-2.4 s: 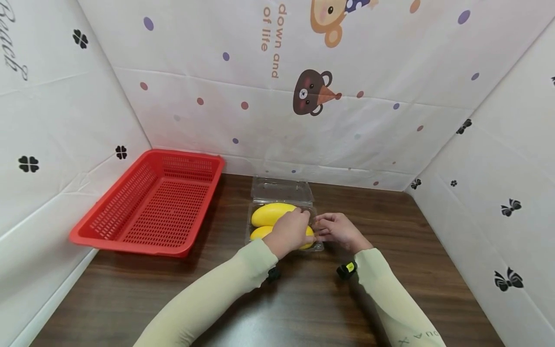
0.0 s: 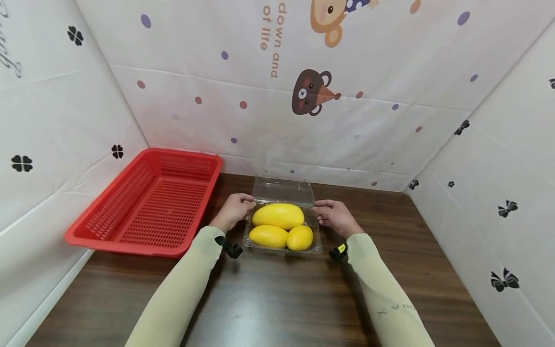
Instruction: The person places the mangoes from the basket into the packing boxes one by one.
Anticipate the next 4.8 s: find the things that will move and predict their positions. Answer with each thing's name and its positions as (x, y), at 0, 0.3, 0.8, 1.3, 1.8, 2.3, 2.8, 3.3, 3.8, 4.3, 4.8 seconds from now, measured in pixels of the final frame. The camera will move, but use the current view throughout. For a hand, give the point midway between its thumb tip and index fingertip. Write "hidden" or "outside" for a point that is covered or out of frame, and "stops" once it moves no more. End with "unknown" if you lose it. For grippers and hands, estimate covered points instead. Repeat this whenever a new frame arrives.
left hand: (256, 203) (257, 202) (256, 200) (255, 203) (251, 203) (243, 227) (247, 230) (248, 228) (247, 232) stops
right hand: (316, 207) (317, 207) (318, 206) (316, 210) (317, 210) (322, 230) (320, 235) (320, 233) (320, 235) stops

